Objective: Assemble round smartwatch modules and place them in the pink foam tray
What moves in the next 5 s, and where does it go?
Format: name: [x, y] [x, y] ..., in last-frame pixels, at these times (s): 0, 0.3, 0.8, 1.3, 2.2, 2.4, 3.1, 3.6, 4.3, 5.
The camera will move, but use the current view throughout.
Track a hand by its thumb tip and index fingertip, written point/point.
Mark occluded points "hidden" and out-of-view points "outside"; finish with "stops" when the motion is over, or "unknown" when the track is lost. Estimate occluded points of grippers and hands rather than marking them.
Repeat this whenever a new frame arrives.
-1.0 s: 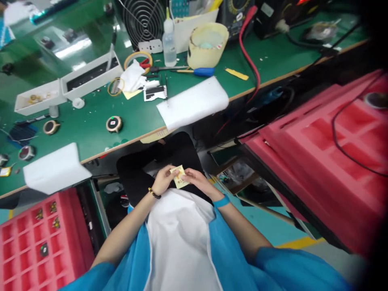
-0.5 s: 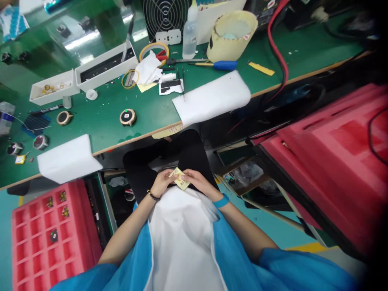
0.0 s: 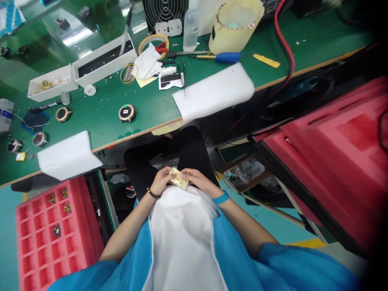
left hand: [177, 175]/[174, 174] [173, 173]/[171, 171] [171, 175]/[167, 173] [168, 176]/[166, 168] [169, 181]/[173, 180] [169, 180]/[173, 180] [172, 184]/[172, 177] [170, 182]/[172, 177] [166, 177]/[171, 176] [175, 183]/[174, 180]
right hand: [180, 176]/[178, 177] [181, 181]/[177, 176] [182, 176]/[177, 176] [184, 176]/[180, 166] [183, 174]/[181, 175] [183, 172]/[179, 173] [178, 178]/[176, 179] [180, 178]/[178, 178] [181, 178]/[177, 176] [179, 179]/[178, 180]

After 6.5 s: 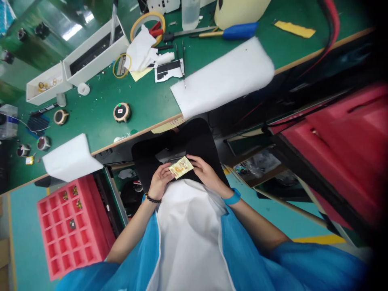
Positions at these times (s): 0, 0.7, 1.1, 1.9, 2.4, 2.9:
small yellow printed packet: [181, 167] [186, 166] [195, 163] hidden hidden hidden
left hand: [175, 176]/[170, 165] [183, 174]/[178, 165] [186, 172]/[181, 163] [155, 162]/[153, 158] [147, 153]/[139, 148] [150, 153]/[145, 144]
right hand: [193, 169]/[186, 159] [195, 163]/[192, 158] [205, 161]/[203, 160] unknown

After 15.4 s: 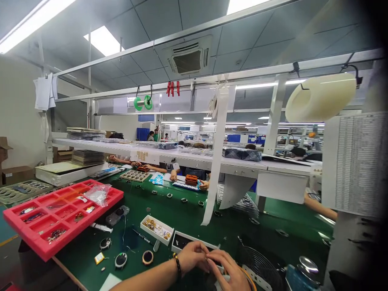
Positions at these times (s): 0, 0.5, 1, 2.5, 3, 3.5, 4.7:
left hand: [211, 261]/[207, 255] [211, 263]/[207, 258] [211, 265]/[208, 259] [211, 264]/[208, 256] [210, 265]/[208, 259] [210, 267]/[205, 263] [207, 269]/[206, 264]

